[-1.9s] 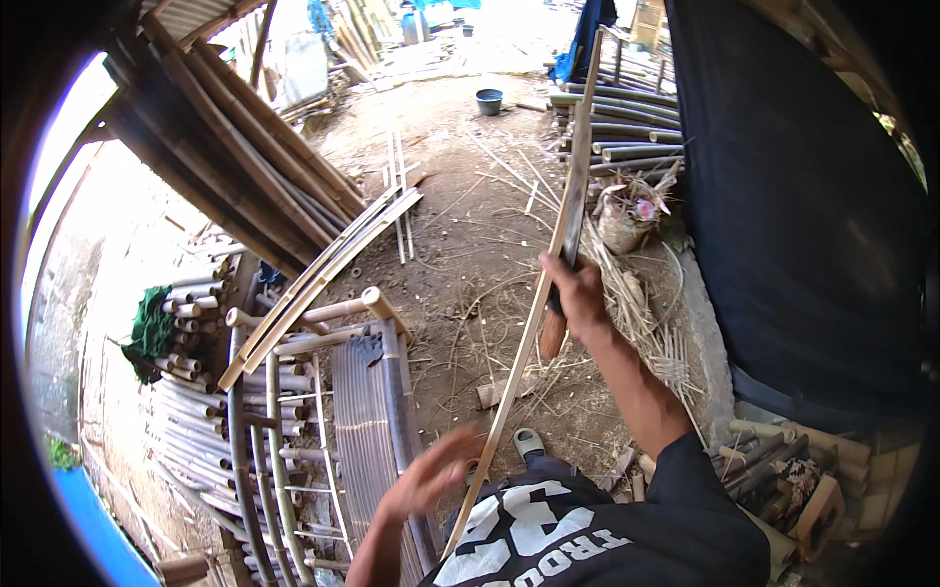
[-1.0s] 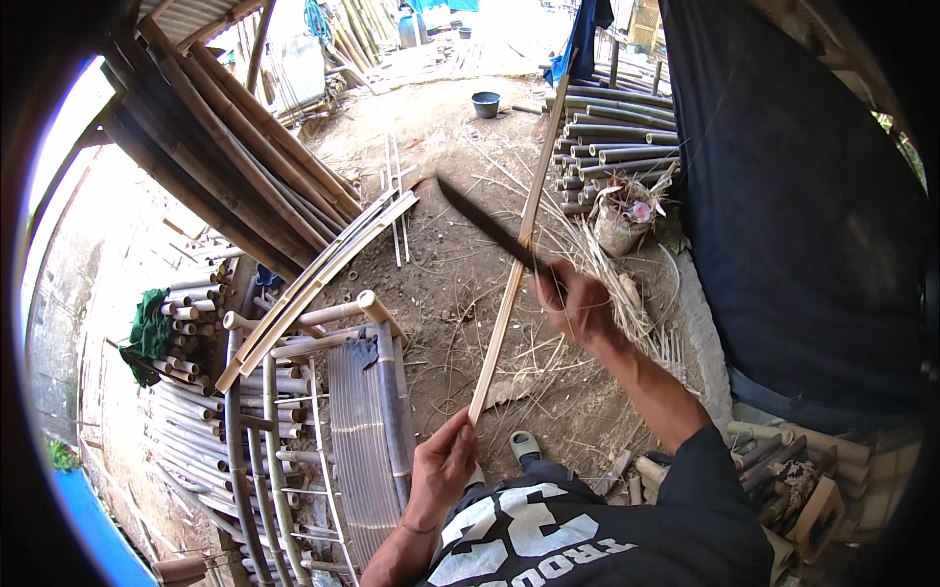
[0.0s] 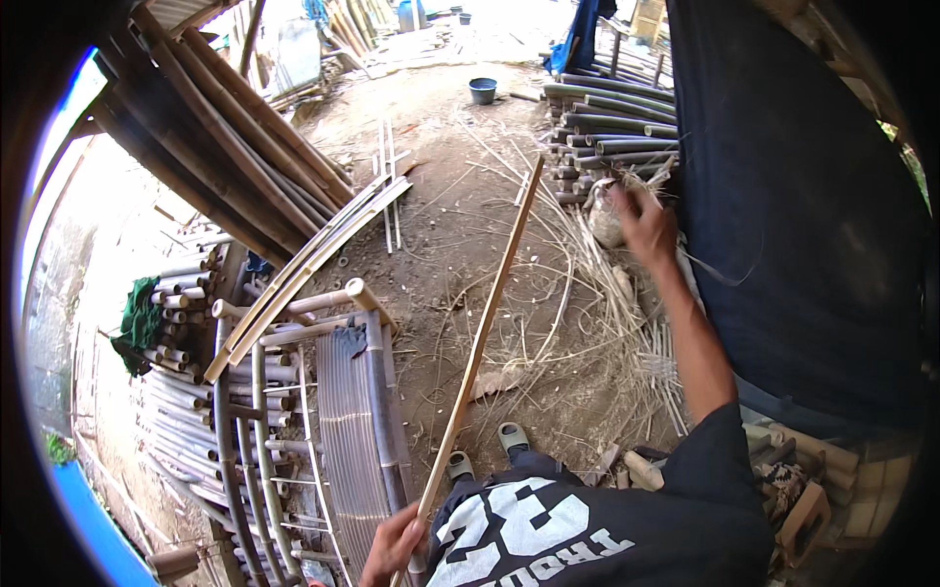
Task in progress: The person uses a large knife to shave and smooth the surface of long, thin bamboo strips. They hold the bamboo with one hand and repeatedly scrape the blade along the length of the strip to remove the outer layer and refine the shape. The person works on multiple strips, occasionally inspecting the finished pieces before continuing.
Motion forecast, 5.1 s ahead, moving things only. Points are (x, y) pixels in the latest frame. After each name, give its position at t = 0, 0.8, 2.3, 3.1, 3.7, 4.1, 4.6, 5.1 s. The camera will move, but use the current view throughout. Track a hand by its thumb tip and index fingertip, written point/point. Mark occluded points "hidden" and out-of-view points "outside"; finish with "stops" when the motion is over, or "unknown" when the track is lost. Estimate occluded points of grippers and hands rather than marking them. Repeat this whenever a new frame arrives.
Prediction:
large knife with wooden handle: (624, 198) (530, 250) (365, 244) (242, 347) (240, 377) (237, 376) (249, 371) (243, 376)
long thin bamboo strip: (482, 338) (523, 301) (336, 520) (296, 509) (300, 517) (298, 519) (295, 504) (288, 510)
left hand: (423, 517)/(433, 507) (494, 473)/(491, 454) (329, 585)/(326, 573) (327, 557)/(330, 555) (335, 568)/(340, 566) (335, 573)/(341, 570) (304, 514)/(322, 522) (291, 521)/(308, 524)
right hand: (616, 193)/(622, 212) (545, 267)/(562, 266) (352, 260)/(364, 265) (238, 365)/(249, 358) (241, 393)/(252, 390) (238, 391)/(249, 390) (251, 390)/(260, 388) (246, 394)/(255, 393)

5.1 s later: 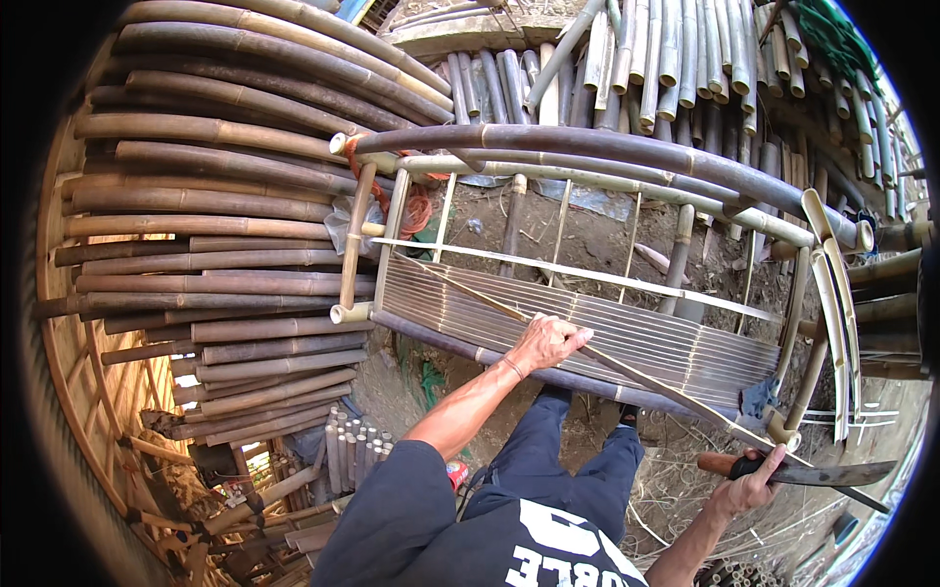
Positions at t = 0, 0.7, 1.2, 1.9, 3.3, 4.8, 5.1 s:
large knife with wooden handle: (796, 474) (804, 405) (745, 352) (742, 357) (756, 370) (613, 565) outside
long thin bamboo strip: (609, 361) (706, 332) (677, 322) (671, 320) (621, 381) (684, 549) outside
left hand: (589, 333)/(578, 340) (599, 308)/(577, 306) (594, 303)/(570, 301) (606, 317)/(602, 289) (628, 371)/(624, 367) (582, 567)/(596, 552) outside/(580, 584)
right hand: (782, 447)/(776, 445) (771, 426)/(805, 428) (727, 367)/(745, 357) (725, 372)/(742, 362) (745, 397)/(757, 381) (595, 581)/(617, 575) outside

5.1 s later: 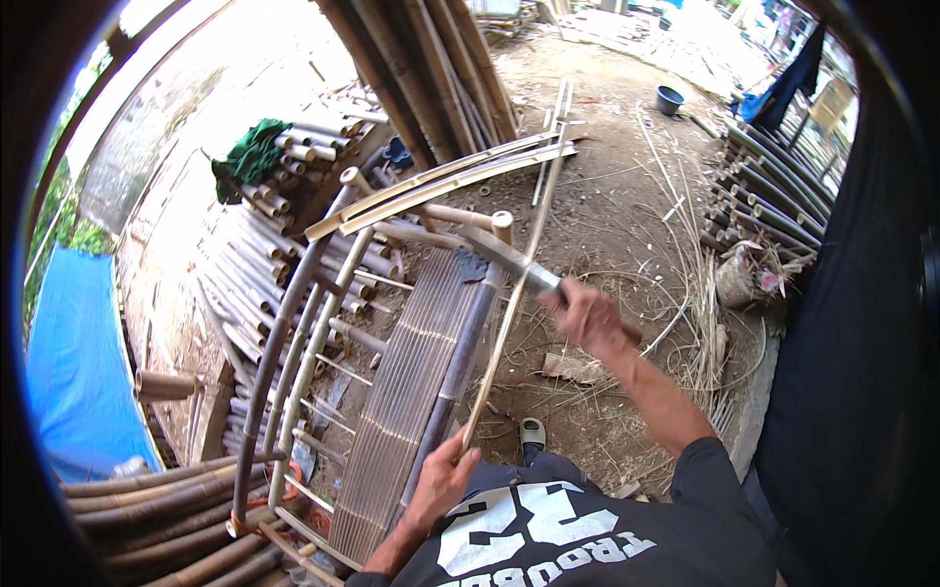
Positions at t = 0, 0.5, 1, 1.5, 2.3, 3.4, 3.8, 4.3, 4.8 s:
large knife with wooden handle: (540, 276) (581, 294) (708, 207) (805, 204) (592, 338) (687, 265) (775, 206) (810, 254) (598, 345)
long thin bamboo strip: (508, 316) (562, 304) (584, 329) (568, 320) (629, 265) (641, 307) (656, 337) (640, 349) (639, 281)
left hand: (479, 454)/(474, 426) (459, 471)/(462, 443) (430, 489)/(437, 477) (427, 469)/(429, 469) (569, 379)/(571, 360) (515, 466)/(523, 448) (482, 502)/(485, 498) (454, 491)/(459, 485) (580, 366)/(583, 356)
right hand: (530, 313)/(557, 317) (601, 293)/(620, 295) (713, 227)/(725, 239) (802, 224)/(799, 245) (615, 345)/(632, 335) (712, 286)/(706, 291) (783, 241)/(777, 257) (816, 242)/(792, 259) (611, 366)/(633, 353)

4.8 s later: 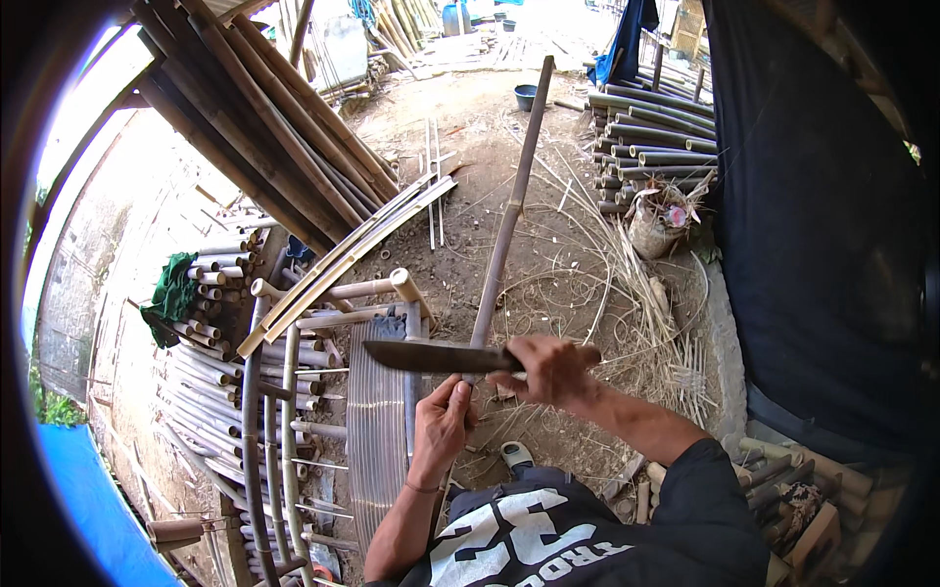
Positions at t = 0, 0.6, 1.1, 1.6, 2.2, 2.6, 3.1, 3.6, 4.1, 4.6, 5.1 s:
large knife with wooden handle: (477, 360) (518, 287) (518, 307) (626, 157) (651, 208) (502, 365) (540, 312) (483, 287) (499, 277) (507, 250) (509, 254)
long thin bamboo strip: (492, 286) (508, 298) (516, 297) (550, 350) (450, 322) (359, 317) (425, 432) (468, 319) (474, 313) (484, 299) (496, 303)
left hand: (465, 385)/(472, 374) (473, 427)/(475, 408) (472, 448)/(473, 430) (448, 540)/(457, 528) (418, 503)/(424, 503) (411, 331)/(414, 326) (500, 448)/(472, 412) (458, 424)/(459, 408) (460, 443)/(455, 431) (454, 466)/(448, 453) (464, 473)/(459, 450)
right hand: (495, 373)/(519, 351) (530, 307)/(547, 306) (545, 319)/(557, 310) (639, 193)/(648, 205) (646, 202)/(646, 224) (487, 383)/(487, 393) (524, 309)/(525, 321) (502, 314)/(525, 318) (509, 299)/(537, 305) (515, 279)/(539, 289) (534, 285)/(555, 289)

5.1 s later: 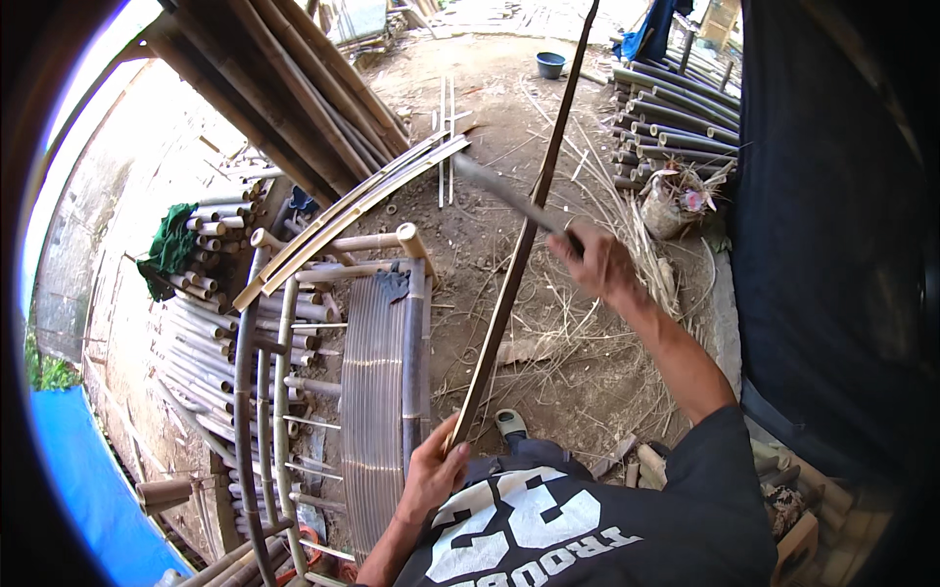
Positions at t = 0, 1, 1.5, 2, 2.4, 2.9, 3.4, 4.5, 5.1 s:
large knife with wooden handle: (535, 214) (548, 223) (610, 195) (517, 232) (489, 269) (523, 230) (598, 149) (767, 75) (519, 278)
long thin bamboo strip: (517, 264) (526, 262) (561, 277) (499, 268) (484, 277) (506, 277) (534, 276) (531, 309) (514, 261)
left hand: (469, 443)/(465, 418) (482, 462)/(474, 422) (470, 500)/(469, 468) (492, 353)/(501, 333) (475, 371)/(470, 344) (480, 405)/(475, 383) (436, 497)/(440, 491) (389, 506)/(392, 513) (487, 351)/(493, 327)
right hand: (559, 249)/(578, 256) (568, 260)/(580, 268) (593, 213)/(587, 233) (529, 266)/(536, 272) (506, 297)/(535, 299) (542, 259)/(567, 263) (622, 179)/(634, 193) (766, 88)/(774, 122) (539, 305)/(555, 308)

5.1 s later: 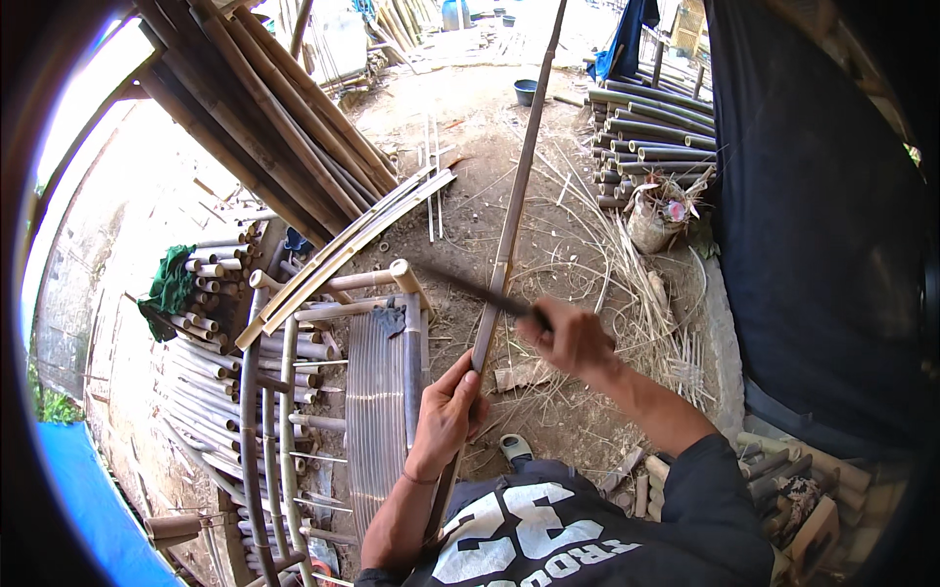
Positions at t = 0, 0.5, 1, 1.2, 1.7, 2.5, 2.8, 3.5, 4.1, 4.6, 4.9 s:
large knife with wooden handle: (502, 302) (510, 312) (576, 159) (562, 181) (496, 292) (546, 214) (590, 157) (540, 255) (589, 213) (647, 302) (639, 452)
long thin bamboo strip: (496, 286) (505, 286) (531, 285) (521, 281) (495, 240) (521, 277) (524, 330) (522, 294) (538, 344) (512, 415) (461, 451)
left hand: (477, 371)/(482, 349) (479, 400)/(482, 377) (453, 495)/(462, 475) (417, 488)/(455, 485) (478, 327)/(484, 298) (482, 431)/(481, 400) (464, 501)/(469, 483) (493, 433)/(489, 422) (482, 498)/(479, 491) (413, 508)/(409, 517) (439, 450)/(404, 454)
right hand: (522, 325)/(540, 327) (523, 331)/(543, 310) (597, 196)/(608, 206) (587, 217)/(603, 201) (521, 316)/(539, 281) (567, 245)/(581, 240) (612, 187)/(622, 205) (563, 278)/(569, 294) (607, 235)/(611, 248) (663, 285)/(635, 318) (666, 462)/(606, 471)

